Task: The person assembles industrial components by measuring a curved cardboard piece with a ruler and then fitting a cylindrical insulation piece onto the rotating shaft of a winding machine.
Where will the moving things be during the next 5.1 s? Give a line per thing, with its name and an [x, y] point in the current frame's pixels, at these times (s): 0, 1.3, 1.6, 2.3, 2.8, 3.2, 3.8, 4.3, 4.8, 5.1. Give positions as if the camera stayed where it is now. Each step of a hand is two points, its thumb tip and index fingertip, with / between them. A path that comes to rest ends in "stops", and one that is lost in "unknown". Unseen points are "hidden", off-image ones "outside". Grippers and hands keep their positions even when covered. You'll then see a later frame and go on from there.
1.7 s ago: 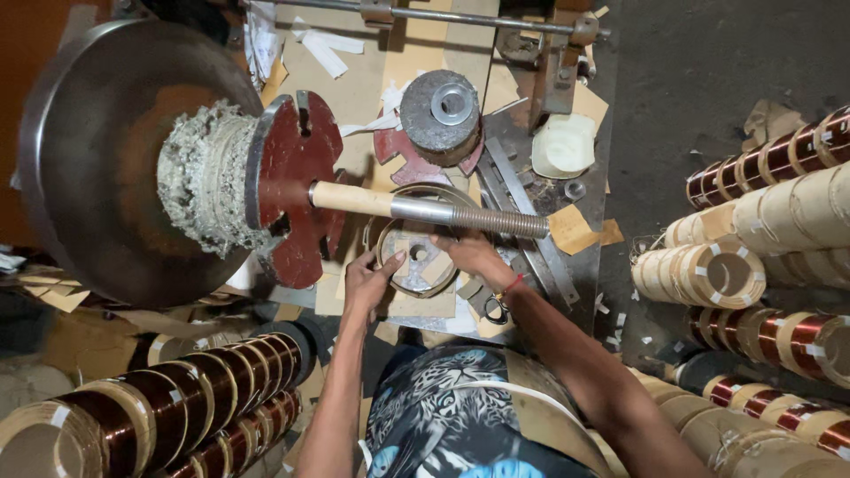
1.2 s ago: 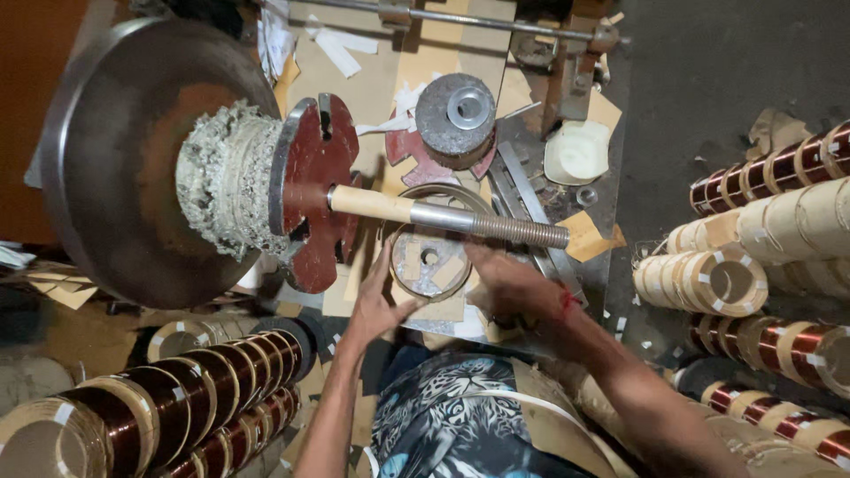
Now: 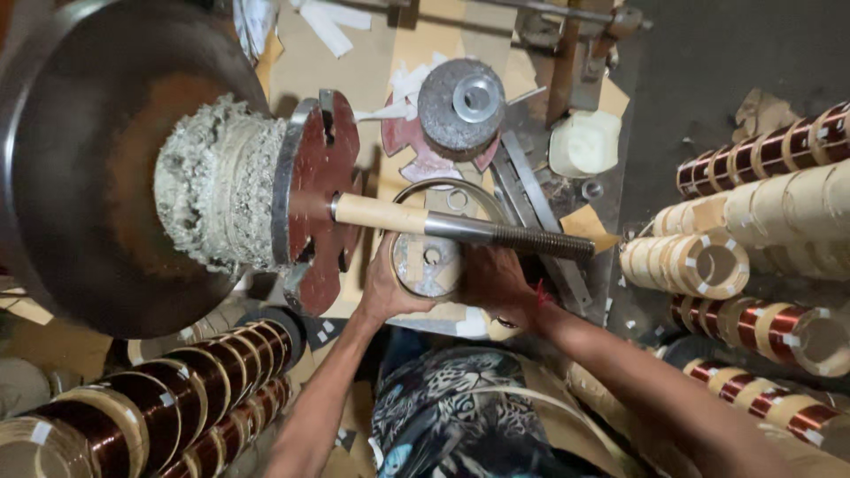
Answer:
cylindrical paper-covered metal former: [429, 262] [435, 275] [435, 275] [435, 275] [435, 275] [435, 275] [435, 275] [435, 275] [417, 279] [420, 281]
curved cardboard insulation strip: [449, 185] [431, 198] [431, 256] [436, 251] [431, 252] [490, 287] [487, 289] [460, 306] [406, 329] [405, 324]
left hand: [438, 297]/[400, 225] [359, 251]/[354, 244] [363, 314]/[353, 296] [393, 333]/[375, 316] [379, 317]/[370, 279] [384, 259]/[357, 222] [379, 235]/[372, 208] [391, 232]/[393, 223] [391, 259]/[398, 231] [398, 285]/[395, 235]
right hand: [451, 283]/[462, 241] [479, 256]/[476, 239] [485, 286]/[481, 246] [520, 287]/[496, 249] [514, 285]/[492, 255] [496, 254]/[482, 238] [508, 258]/[499, 238] [494, 289]/[490, 264] [425, 281]/[467, 257] [437, 280]/[474, 272]

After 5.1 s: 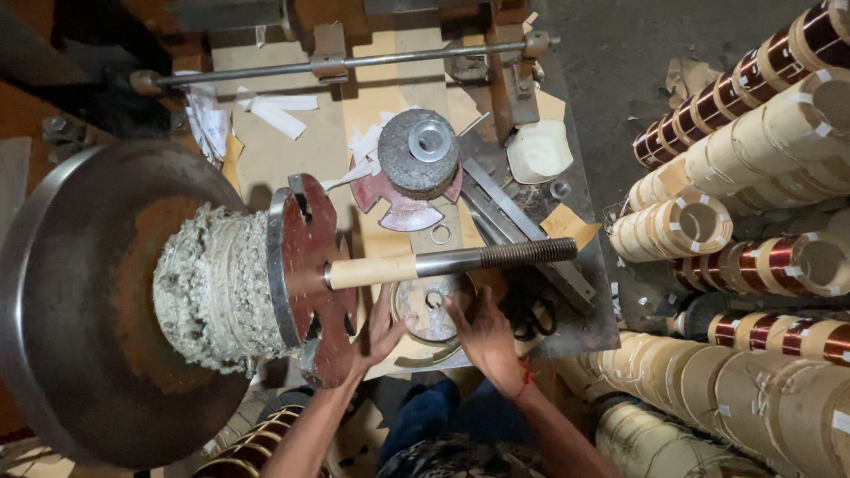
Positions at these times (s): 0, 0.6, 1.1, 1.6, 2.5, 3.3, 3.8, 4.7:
cylindrical paper-covered metal former: [433, 305] [436, 310] [479, 309] [501, 343] [637, 287] [401, 279] [406, 349] [325, 371]
curved cardboard insulation strip: [432, 351] [434, 345] [479, 317] [498, 340] [618, 280] [379, 268] [393, 304] [344, 330]
left hand: [413, 316]/[396, 270] [406, 335]/[397, 289] [466, 337]/[471, 284] [512, 383]/[494, 307] [635, 360]/[662, 287] [413, 384]/[399, 323] [393, 400]/[382, 340] [357, 346]/[349, 305]
right hand: [448, 301]/[479, 284] [464, 300]/[474, 277] [506, 293]/[496, 270] [509, 365]/[507, 317] [645, 358]/[629, 231] [430, 331]/[410, 229] [531, 282]/[479, 137] [385, 404]/[314, 285]

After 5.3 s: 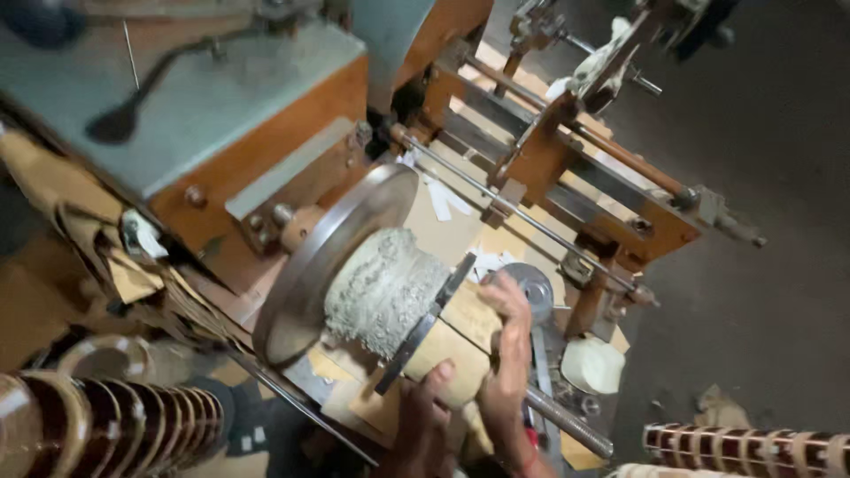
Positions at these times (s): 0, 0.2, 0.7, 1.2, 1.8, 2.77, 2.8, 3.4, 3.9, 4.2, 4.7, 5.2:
cylindrical paper-covered metal former: [456, 343] [454, 335] [470, 327] [485, 336] [489, 344] [457, 338] [454, 340] [464, 336] [464, 326] [469, 330] stops
curved cardboard insulation strip: [456, 343] [454, 335] [468, 328] [488, 331] [489, 342] [456, 336] [452, 339] [478, 322] [468, 323] [475, 326] stops
left hand: [451, 367]/[452, 343] [445, 366]/[444, 334] [431, 358]/[422, 323] [448, 350]/[428, 323] [447, 373]/[426, 349] [436, 362]/[420, 334] [435, 360]/[420, 332] [439, 356]/[434, 322] [430, 348]/[438, 324] [426, 355]/[455, 327] [438, 361]/[446, 336] [432, 366]/[443, 347]
right hand: [514, 324]/[485, 294] [496, 318]/[473, 317] [477, 263]/[465, 279] [492, 266]/[465, 286] [486, 290]/[477, 299] [454, 400]/[454, 273] [454, 402]/[450, 275] [516, 297]/[508, 275] [496, 321]/[490, 262] [489, 320]/[478, 265] [486, 338]/[479, 265] [488, 401]/[503, 288]

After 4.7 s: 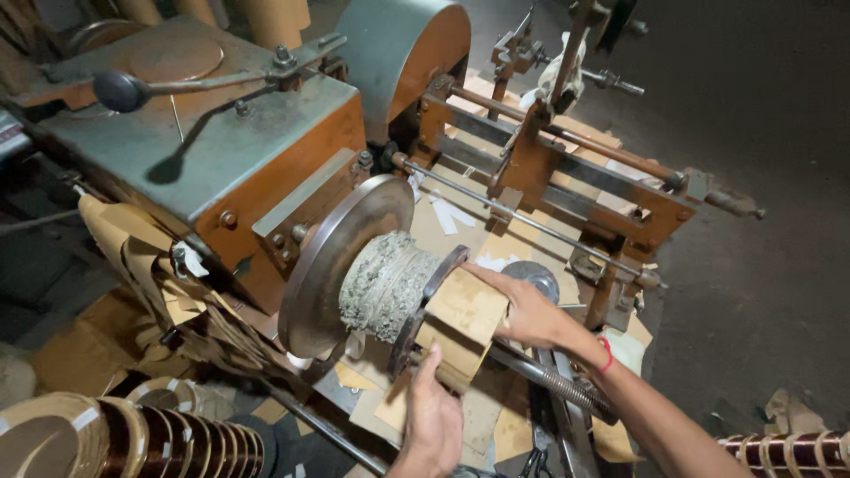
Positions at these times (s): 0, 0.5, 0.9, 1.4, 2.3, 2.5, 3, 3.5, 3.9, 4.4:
curved cardboard insulation strip: [464, 319] [464, 323] [511, 268] [485, 296] [499, 289] [525, 276] [513, 283] [508, 282] [499, 301] [476, 312]
left hand: [432, 349]/[444, 335] [433, 362]/[445, 347] [454, 354]/[448, 338] [445, 409]/[415, 378] [487, 352]/[483, 310] [464, 393]/[454, 356] [454, 398]/[441, 381] [483, 342]/[481, 301] [468, 379]/[449, 348] [466, 378]/[440, 353]
right hand: [475, 327]/[464, 265] [477, 378]/[478, 276] [533, 274]/[519, 255] [507, 294]/[482, 275] [524, 298]/[509, 281] [546, 296]/[538, 285] [534, 300]/[517, 269] [529, 302]/[515, 280] [529, 305]/[509, 278] [514, 313]/[487, 283]

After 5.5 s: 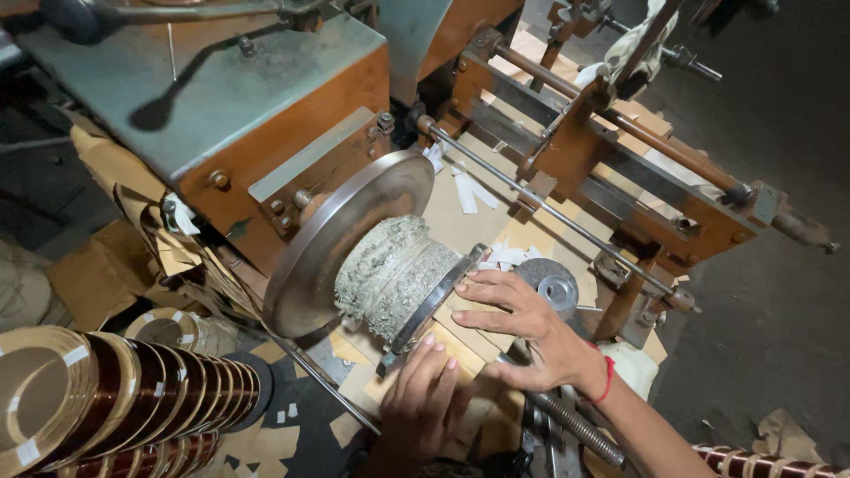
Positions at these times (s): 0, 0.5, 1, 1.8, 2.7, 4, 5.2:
cylindrical paper-covered metal former: [461, 339] [473, 338] [485, 335] [467, 332] [464, 339] [449, 350] [438, 341]
curved cardboard insulation strip: [470, 328] [481, 331] [500, 336] [478, 330] [433, 353] [453, 344] [439, 324]
left hand: [471, 385]/[452, 360] [480, 382]/[461, 354] [460, 374]/[504, 325] [458, 321]/[458, 309] [432, 358]/[508, 298] [446, 386]/[499, 327] [397, 374]/[435, 341]
right hand: [483, 374]/[458, 318] [492, 376]/[462, 323] [499, 375]/[484, 289] [490, 340]/[485, 284] [464, 355]/[441, 331] [407, 386]/[429, 361] [402, 374]/[416, 349]

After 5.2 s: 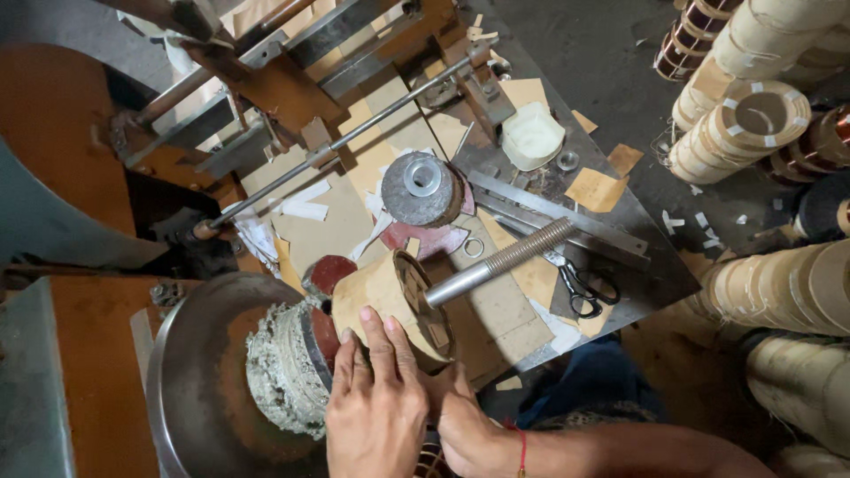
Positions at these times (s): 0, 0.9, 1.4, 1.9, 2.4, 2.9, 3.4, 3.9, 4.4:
cylindrical paper-covered metal former: [398, 305] [395, 299] [378, 303] [395, 299] [372, 300] [389, 292] stops
curved cardboard insulation strip: [376, 301] [379, 286] [392, 301] [412, 297] [358, 286] [381, 276] [370, 275] [363, 265] [369, 267]
left hand: [398, 371]/[383, 319] [424, 372]/[370, 288] [373, 324]/[345, 254] [387, 288]/[366, 239] [394, 333]/[358, 272] [416, 324]/[378, 284] [422, 318]/[378, 275] [415, 315]/[378, 263] [408, 320]/[372, 268]
right hand: [403, 364]/[400, 328] [424, 342]/[412, 312] [492, 338]/[492, 289] [529, 174]/[454, 97] [419, 325]/[387, 239] [458, 65]/[424, 29] [348, 234]/[316, 193] [392, 232]/[338, 202] [366, 167]/[329, 168]

